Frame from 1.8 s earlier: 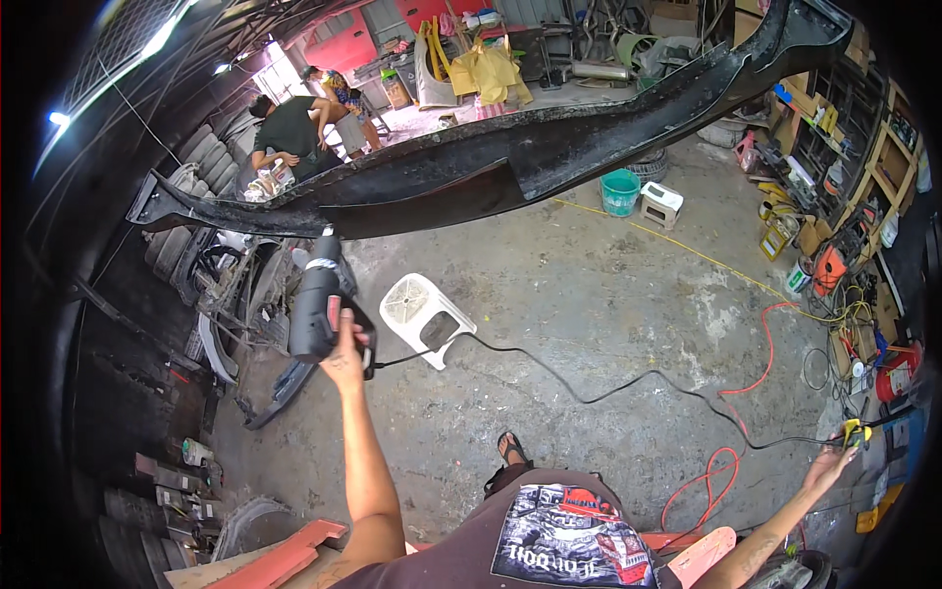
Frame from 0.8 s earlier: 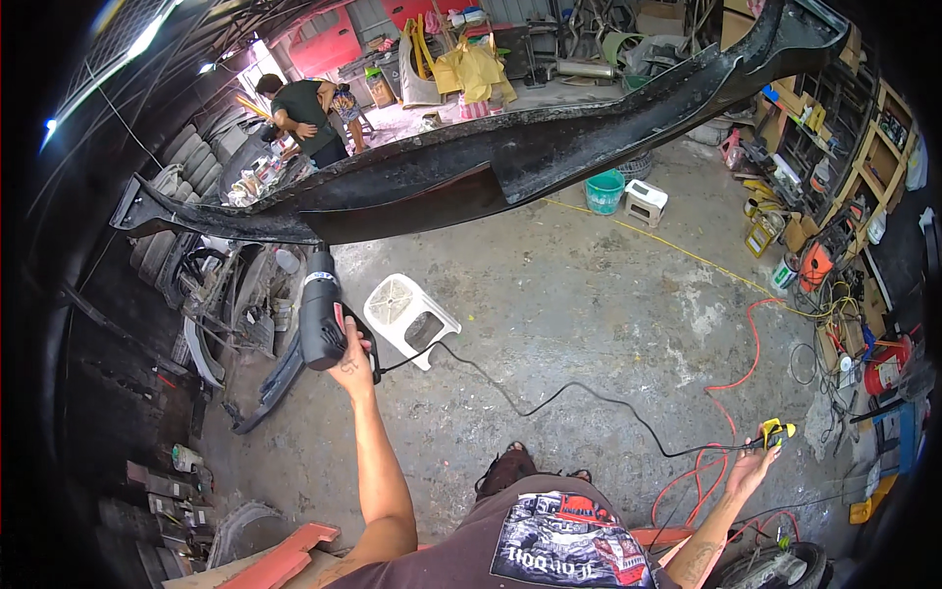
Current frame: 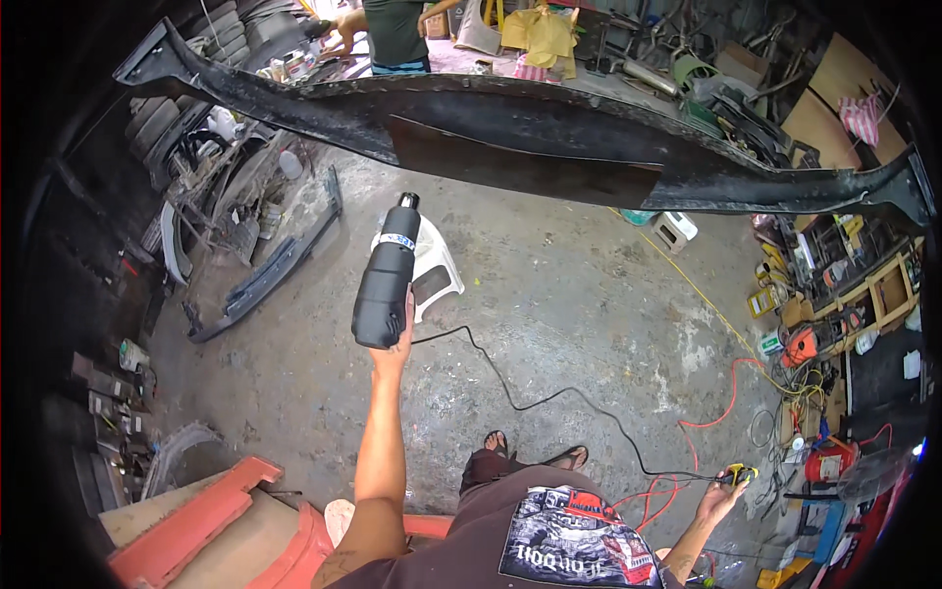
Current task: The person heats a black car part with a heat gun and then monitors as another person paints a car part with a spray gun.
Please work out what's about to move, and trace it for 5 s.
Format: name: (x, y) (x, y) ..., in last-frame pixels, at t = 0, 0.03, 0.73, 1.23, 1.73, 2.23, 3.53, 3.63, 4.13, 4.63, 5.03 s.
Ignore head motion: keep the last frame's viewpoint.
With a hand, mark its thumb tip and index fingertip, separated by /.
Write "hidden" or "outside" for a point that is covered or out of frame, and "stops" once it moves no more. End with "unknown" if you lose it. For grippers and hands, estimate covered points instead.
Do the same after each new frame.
black heat gun: (389, 275) (384, 275) (393, 264) (452, 272) (520, 290) (517, 295) (471, 287) (478, 287) (523, 292) (573, 298) (605, 300)
yellow extension socket with orange cord: (739, 476) (740, 475) (742, 473) (739, 483) (738, 492) (736, 498) (740, 501) (739, 504) (739, 517) (745, 524) (752, 518)
left hand: (411, 303)/(407, 296) (405, 300)/(401, 294) (416, 282)/(419, 286) (473, 291)/(472, 296) (536, 317)/(536, 316) (529, 321)/(526, 309) (473, 307)/(489, 295) (480, 308)/(497, 297) (523, 314)/(540, 305) (572, 321)/(587, 313) (604, 322)/(616, 316)
right hand: (748, 482)/(748, 470) (748, 481)/(747, 470) (752, 483)/(750, 469) (747, 492)/(746, 478) (745, 503)/(746, 491) (742, 508)/(744, 496) (743, 511)/(744, 498) (744, 513)/(746, 501) (743, 527)/(744, 515) (747, 536)/(749, 524) (752, 530)/(754, 520)

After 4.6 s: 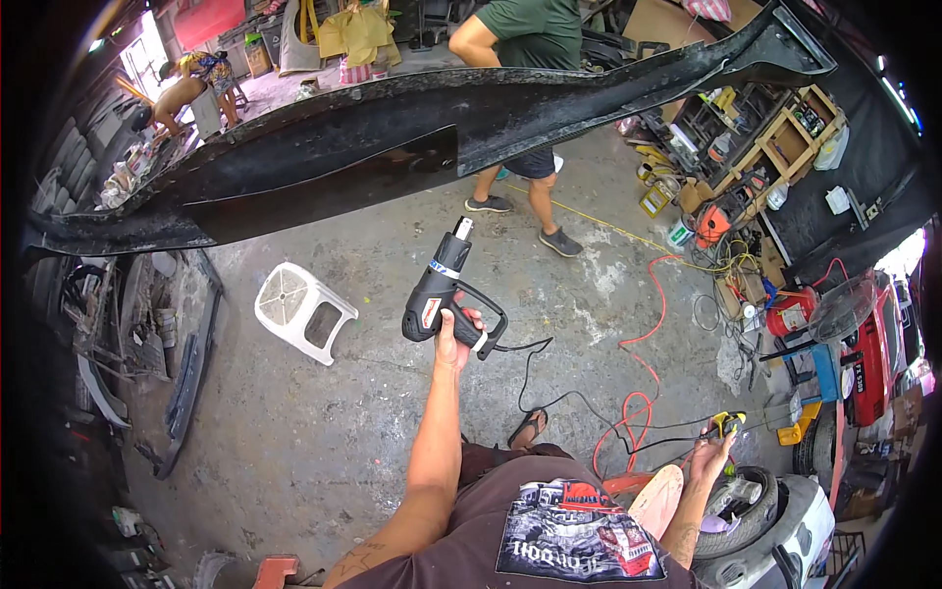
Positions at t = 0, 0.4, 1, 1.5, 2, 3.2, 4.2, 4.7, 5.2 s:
black heat gun: (437, 287) (470, 274) (522, 243) (496, 266) (361, 315) (244, 351) (283, 333) (297, 336) (365, 319)
yellow extension socket with orange cord: (726, 423) (731, 414) (731, 394) (710, 381) (683, 378) (653, 392) (668, 403) (668, 405) (683, 395)
left hand: (443, 311)/(460, 293) (476, 299)/(491, 284) (530, 270)/(540, 257) (503, 294)/(515, 276) (374, 342)/(388, 317) (257, 368)/(269, 339) (294, 351)/(310, 325) (308, 354)/(322, 329) (379, 337)/(390, 314)
right hand: (733, 434)/(731, 420) (736, 425)/(735, 414) (739, 403)/(736, 394) (722, 386)/(717, 378) (694, 383)/(686, 372) (669, 396)/(663, 382) (680, 408)/(674, 396) (681, 411)/(673, 398) (698, 407)/(689, 393)

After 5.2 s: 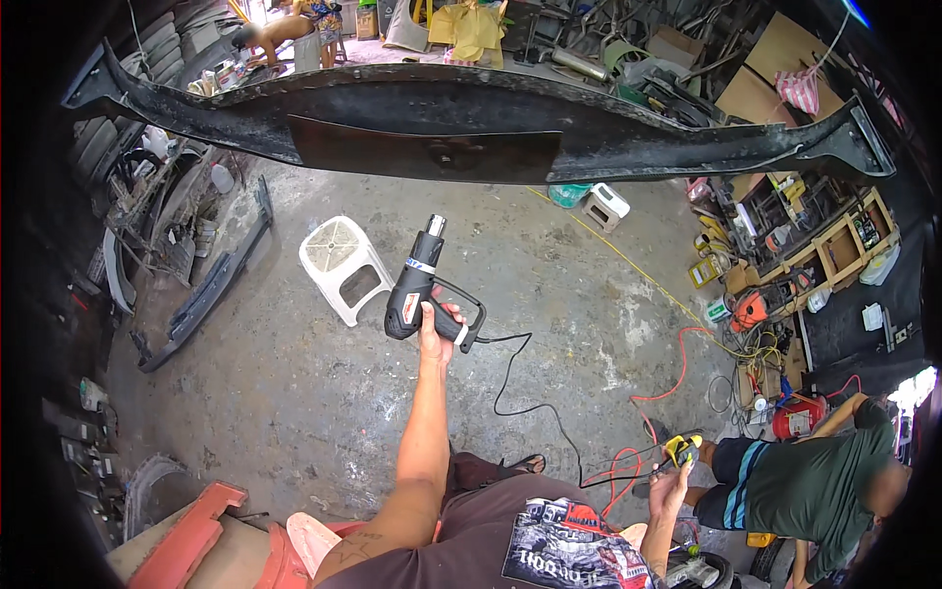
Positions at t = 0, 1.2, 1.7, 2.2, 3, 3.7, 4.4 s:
black heat gun: (415, 284) (565, 275) (622, 263) (672, 263) (721, 255) (761, 252) (799, 236)
yellow extension socket with orange cord: (681, 449) (710, 443) (701, 448) (691, 456) (704, 440) (725, 421) (719, 416)
left hand: (424, 304)/(439, 289) (582, 296)/(578, 277) (643, 287)/(634, 273) (693, 297)/(683, 278) (725, 301)/(721, 290) (761, 295)/(761, 281) (796, 275)/(795, 264)
right hand: (692, 464)/(687, 449) (720, 455)/(711, 443) (708, 460)/(704, 448) (696, 469)/(692, 457) (707, 453)/(705, 443) (730, 432)/(725, 423) (723, 427)/(718, 417)

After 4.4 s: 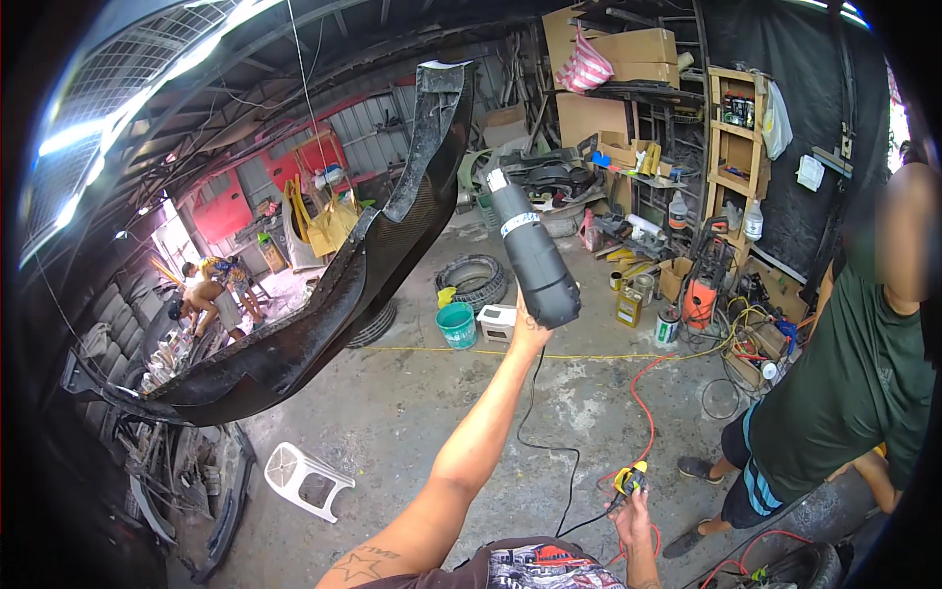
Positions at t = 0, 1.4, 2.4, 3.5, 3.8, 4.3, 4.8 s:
black heat gun: (533, 255) outside outside (622, 62) (633, 73) (644, 147) (633, 107)
yellow extension socket with orange cord: (631, 479) (591, 471) (596, 481) (585, 485) stops
left hand: (568, 294)/(557, 285) outside outside (615, 70)/(593, 36) (618, 81)/(596, 48) (632, 163)/(606, 124) (618, 112)/(598, 85)
right hand: (639, 489)/(635, 479) (607, 480)/(593, 470) (607, 490)/(599, 478) (596, 496)/(584, 485) stops

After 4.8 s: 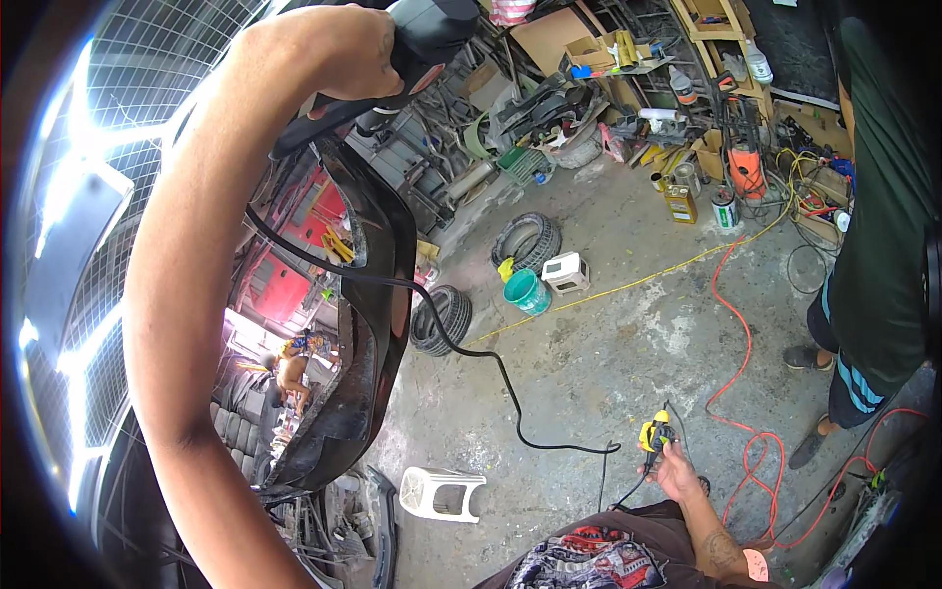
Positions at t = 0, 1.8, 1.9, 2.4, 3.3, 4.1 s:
black heat gun: (412, 56) (456, 136) (458, 162) (449, 212) (434, 312) (421, 347)
left hand: (395, 78)/(362, 71) (420, 177)/(395, 161) (425, 197)/(399, 182) (418, 240)/(397, 223) (395, 333)/(390, 312) (388, 373)/(384, 354)

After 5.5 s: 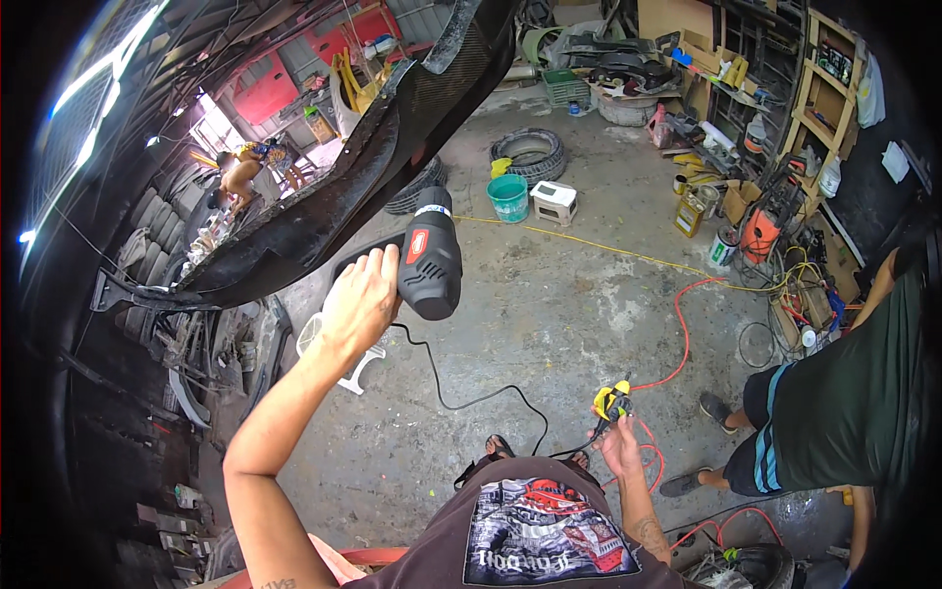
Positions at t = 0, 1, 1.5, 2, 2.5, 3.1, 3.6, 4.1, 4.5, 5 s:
black heat gun: (428, 256) (418, 299) (467, 272) (433, 296) (406, 315) (413, 311) (408, 307) (385, 316) (354, 333) (355, 328)
yellow extension socket with orange cord: (612, 399) (617, 391) (614, 391) (604, 386) (592, 388) (572, 400) (546, 414) (543, 412) (541, 415) (538, 420)
left hand: (394, 289)/(390, 249) (427, 325)/(404, 313) (473, 299)/(449, 285) (448, 322)/(422, 312) (422, 339)/(396, 331) (424, 336)/(402, 324) (420, 335)/(395, 318) (399, 341)/(375, 328) (370, 350)/(350, 344) (373, 339)/(371, 331)
right hand: (624, 416)/(616, 400) (633, 401)/(620, 389) (629, 401)/(615, 389) (622, 394)/(602, 385) (610, 393)/(590, 386) (586, 409)/(573, 400) (558, 422)/(548, 411) (555, 421)/(546, 409) unknown

